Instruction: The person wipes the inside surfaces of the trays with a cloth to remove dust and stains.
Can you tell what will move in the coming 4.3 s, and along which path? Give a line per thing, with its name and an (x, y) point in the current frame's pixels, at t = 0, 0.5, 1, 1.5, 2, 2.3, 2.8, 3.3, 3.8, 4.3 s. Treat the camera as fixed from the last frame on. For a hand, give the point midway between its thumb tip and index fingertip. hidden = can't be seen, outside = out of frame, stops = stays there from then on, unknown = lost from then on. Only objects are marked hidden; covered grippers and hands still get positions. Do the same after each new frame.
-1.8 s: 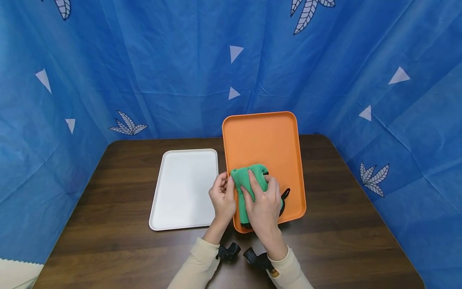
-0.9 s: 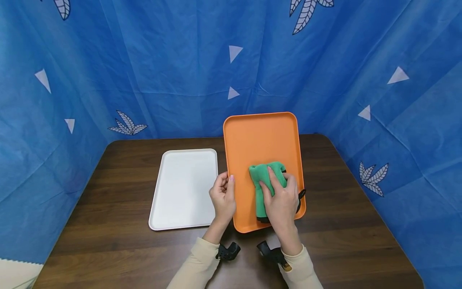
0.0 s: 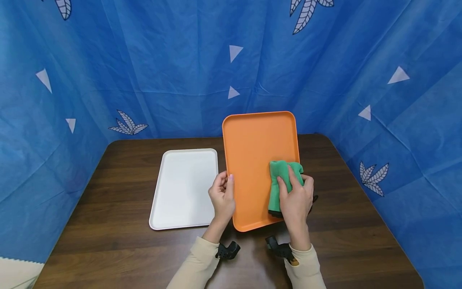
green cloth: (286, 185) (273, 189) (262, 192) (254, 195) (254, 196) (258, 196) (271, 193) (287, 189) (283, 192) (269, 196)
right hand: (284, 173) (270, 177) (256, 181) (245, 187) (243, 189) (249, 188) (265, 182) (283, 178) (280, 180) (263, 184)

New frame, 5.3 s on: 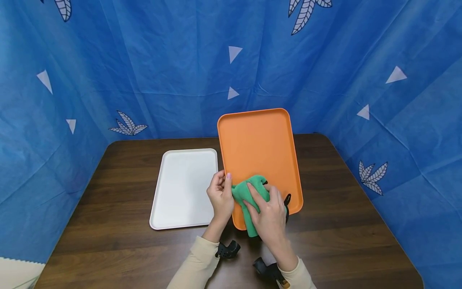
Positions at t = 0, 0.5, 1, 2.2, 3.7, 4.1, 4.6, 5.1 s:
green cloth: (255, 202) (266, 197) (280, 193) (269, 199) (269, 202) (281, 197) (284, 197) (274, 202)
right hand: (245, 195) (258, 189) (276, 183) (263, 189) (260, 193) (277, 186) (281, 186) (270, 191)

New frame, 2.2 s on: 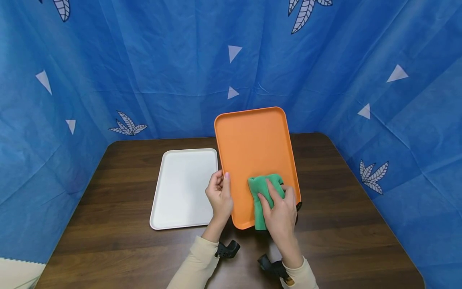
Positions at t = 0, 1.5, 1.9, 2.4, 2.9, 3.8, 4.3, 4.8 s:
green cloth: (269, 199) (268, 202) (281, 197) (284, 197) (274, 202) (255, 213) (254, 214) (266, 208)
right hand: (263, 189) (260, 193) (277, 186) (281, 186) (270, 191) (246, 204) (244, 205) (258, 200)

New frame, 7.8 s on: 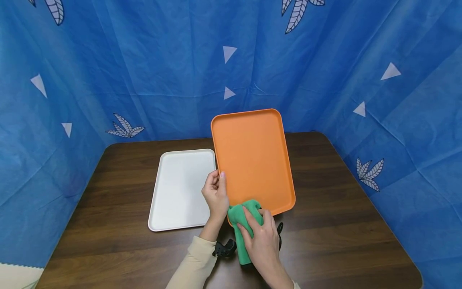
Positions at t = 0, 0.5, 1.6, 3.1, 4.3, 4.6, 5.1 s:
orange tray: (253, 167) (252, 165) (250, 165) (255, 183) stops
green cloth: (248, 228) (256, 223) (289, 203) (297, 166) (291, 165) stops
left hand: (222, 173) (221, 173) (220, 172) (228, 181) (197, 178) (160, 178) (146, 187)
right hand: (239, 219) (249, 213) (286, 193) (298, 153) (291, 152) stops

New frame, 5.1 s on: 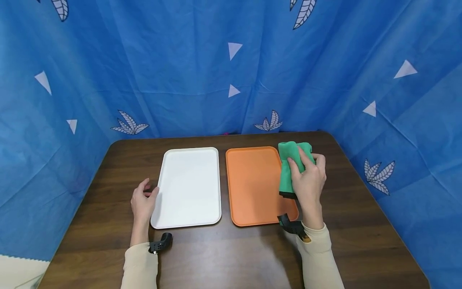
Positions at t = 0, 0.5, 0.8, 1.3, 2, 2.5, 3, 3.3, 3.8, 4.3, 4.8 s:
white tray: (189, 186) (189, 186) (189, 186) (190, 186) (192, 187) (193, 188) (192, 188) (192, 186) (192, 175) (212, 159) (226, 160)
green cloth: (295, 166) (293, 166) (293, 166) (292, 167) (291, 167) (291, 167) (290, 167) (290, 167) (290, 167) (288, 156) (268, 129)
left hand: (149, 184) (154, 188) (155, 191) (155, 190) (158, 186) (159, 183) (160, 181) (159, 179) (156, 171) (171, 153) (184, 155)
right hand: (295, 153) (293, 153) (292, 153) (291, 154) (290, 154) (290, 154) (289, 154) (289, 154) (289, 154) (290, 140) (267, 112)

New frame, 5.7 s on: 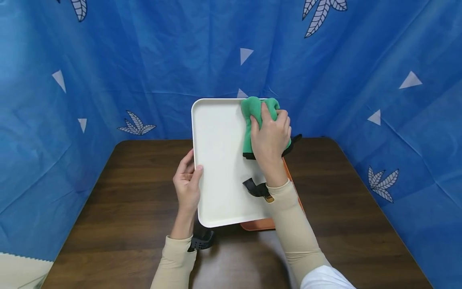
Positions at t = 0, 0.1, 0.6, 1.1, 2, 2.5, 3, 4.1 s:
green cloth: (261, 126) (258, 126) (242, 128) (224, 135) (241, 134) (259, 134) (255, 136) (223, 149)
right hand: (257, 107) (254, 107) (235, 109) (212, 118) (232, 118) (253, 117) (250, 119) (210, 134)

